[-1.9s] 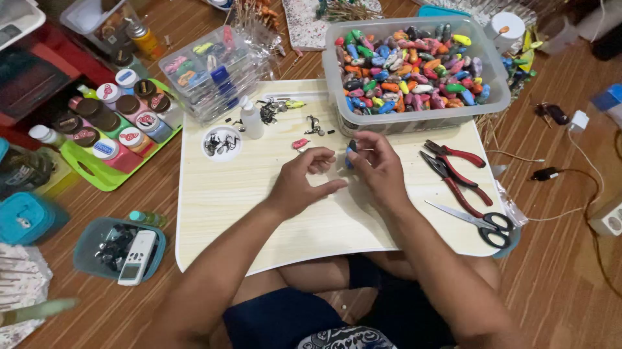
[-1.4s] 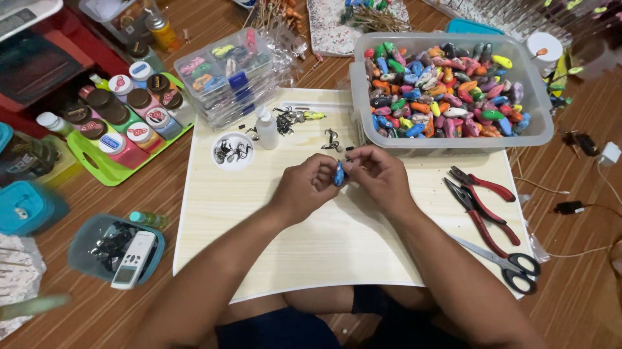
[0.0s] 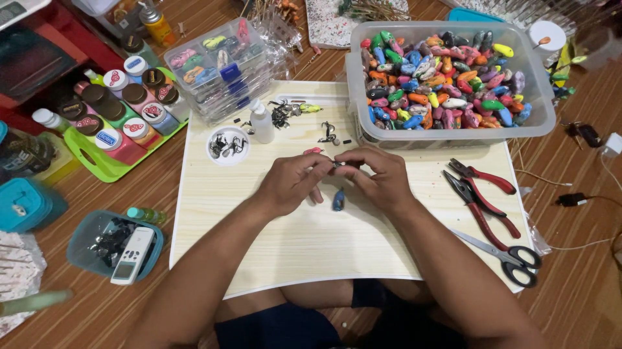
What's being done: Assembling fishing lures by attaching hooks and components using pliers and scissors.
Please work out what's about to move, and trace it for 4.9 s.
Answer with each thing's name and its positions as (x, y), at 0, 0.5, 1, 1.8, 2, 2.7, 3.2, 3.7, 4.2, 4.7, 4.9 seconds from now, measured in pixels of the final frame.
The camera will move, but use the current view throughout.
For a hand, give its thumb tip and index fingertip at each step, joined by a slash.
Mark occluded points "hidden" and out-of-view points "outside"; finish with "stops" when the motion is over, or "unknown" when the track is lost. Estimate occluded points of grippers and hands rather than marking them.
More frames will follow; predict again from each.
left hand: (323, 167)/(332, 171) (326, 168)/(334, 162) (326, 168)/(332, 160) (323, 166)/(329, 162) (323, 165)/(329, 164) (331, 173)/(335, 158) (330, 171)/(325, 154) (330, 168)/(325, 155) (330, 171)/(316, 154) stops
right hand: (336, 169)/(337, 158) (336, 172)/(339, 162) (335, 173)/(340, 162) (334, 172)/(329, 165) (334, 173)/(329, 173) (343, 165)/(345, 160) (338, 168)/(336, 155) (340, 165)/(333, 150) (336, 175)/(325, 160) (338, 172)/(324, 161) (336, 176)/(333, 158)

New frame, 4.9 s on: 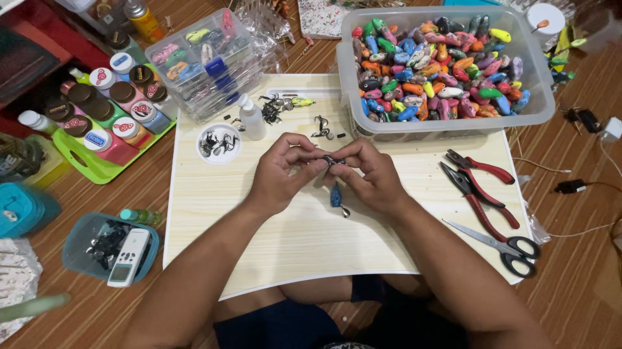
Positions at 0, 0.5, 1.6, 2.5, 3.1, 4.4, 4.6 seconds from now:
blue fishing lure: (335, 196) (335, 196) (335, 196) (335, 196) (335, 196) (326, 192) (324, 188)
black fishing lure: (333, 161) (334, 161) (332, 160) (332, 157) (332, 155) (290, 140) (290, 141)
left hand: (328, 168)/(314, 150) (326, 166)/(321, 149) (318, 158)/(325, 156) (314, 155)/(321, 160) (323, 162)/(326, 145) (290, 148)/(288, 137) (285, 145)/(290, 137)
right hand: (333, 171)/(330, 153) (331, 169)/(335, 152) (329, 164)/(328, 151) (334, 163)/(325, 155) (335, 169)/(348, 146) (325, 198)/(321, 175) (325, 195)/(316, 177)

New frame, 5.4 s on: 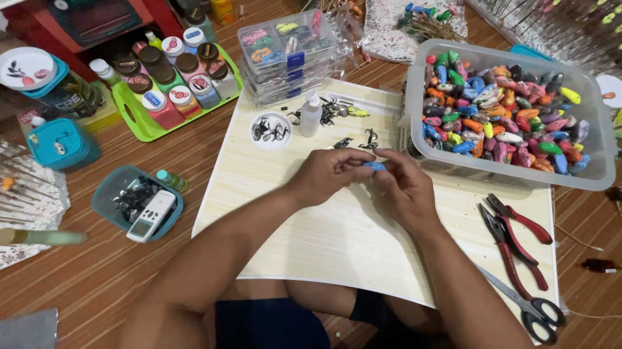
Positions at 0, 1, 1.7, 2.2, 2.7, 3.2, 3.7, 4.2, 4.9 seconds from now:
left hand: (367, 174)/(373, 159) (365, 171)/(372, 163) (362, 170)/(368, 162) (366, 170)/(371, 160) (362, 168)/(369, 163) (361, 171)/(368, 172) (365, 173)/(368, 157) (366, 169)/(374, 155) (369, 178)/(377, 165)
right hand: (380, 174)/(378, 152) (371, 177)/(381, 169) (369, 179)/(385, 179) (363, 180)/(370, 160) (372, 179)/(388, 169) (373, 180)/(372, 171) (382, 172)/(381, 163) (377, 175)/(382, 154) (377, 176)/(377, 173)

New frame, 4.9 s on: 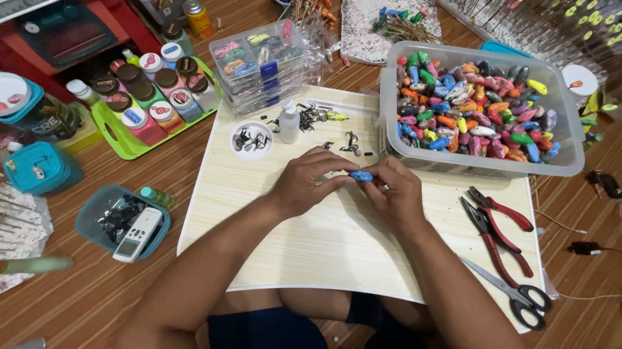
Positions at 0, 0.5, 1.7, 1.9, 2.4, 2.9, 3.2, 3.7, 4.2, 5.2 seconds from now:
blue fishing lure: (361, 175) (359, 171) (362, 171) (362, 170) (354, 165) (331, 167) (332, 167) stops
left hand: (350, 180)/(357, 167) (347, 177)/(353, 164) (350, 178)/(354, 164) (350, 179)/(355, 161) (324, 146)/(336, 136) (321, 150)/(329, 137) (335, 174)/(344, 151) (334, 164)/(337, 147) (299, 126)/(283, 136) (326, 150)/(333, 140)
right hand: (359, 178)/(358, 174) (362, 173)/(363, 161) (360, 178)/(364, 164) (361, 177)/(365, 161) (360, 175)/(360, 160) (343, 172)/(339, 163) (343, 174)/(346, 169) (345, 176)/(338, 159) (353, 173)/(348, 159) (361, 164)/(363, 181)

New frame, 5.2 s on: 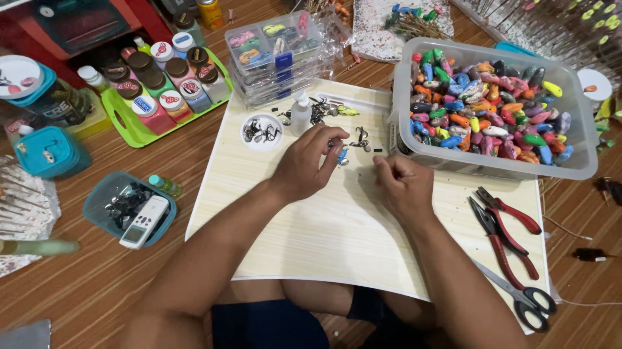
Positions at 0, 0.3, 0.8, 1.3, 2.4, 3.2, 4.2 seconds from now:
weighted double hook: (362, 144) (362, 144) (357, 152) (355, 154) (356, 156) (357, 153) (347, 160)
small black tube piece: (378, 150) hidden hidden hidden hidden hidden (358, 170)
left hand: (339, 144)/(346, 135) (341, 146)/(349, 137) (347, 154)/(351, 142) (345, 149)/(352, 144) (345, 150)/(352, 146) (345, 149)/(352, 146) (345, 154)/(349, 137)
right hand: (372, 161)/(374, 177) (365, 161)/(370, 133) (364, 160)/(368, 155) (359, 174)/(369, 156) (343, 163)/(362, 141) (373, 179)/(374, 159) (365, 182)/(369, 177)

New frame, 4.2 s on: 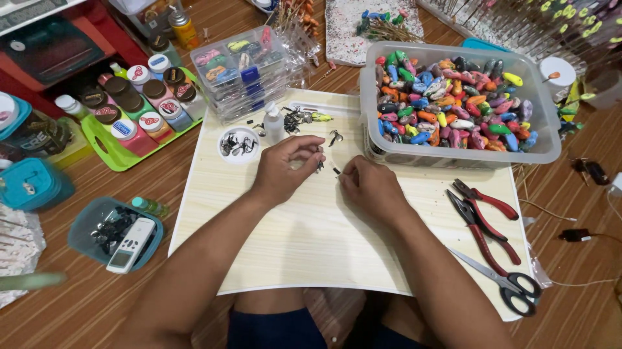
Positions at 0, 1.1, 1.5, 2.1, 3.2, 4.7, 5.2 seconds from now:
weighted double hook: (320, 163) (323, 171) (317, 169) (321, 168) (344, 172) (334, 183) (343, 176)
left hand: (320, 158)/(322, 140) (323, 161)/(331, 149) (319, 156)/(328, 147) (321, 157)/(329, 150) (338, 177)/(339, 159) (332, 177)/(334, 178) (343, 181)/(343, 169)
right hand: (345, 183)/(349, 178) (372, 164)/(358, 165) (383, 165)/(368, 168) (391, 170)/(375, 171) (353, 173)/(351, 165) (344, 184)/(345, 174) (348, 180)/(346, 173)

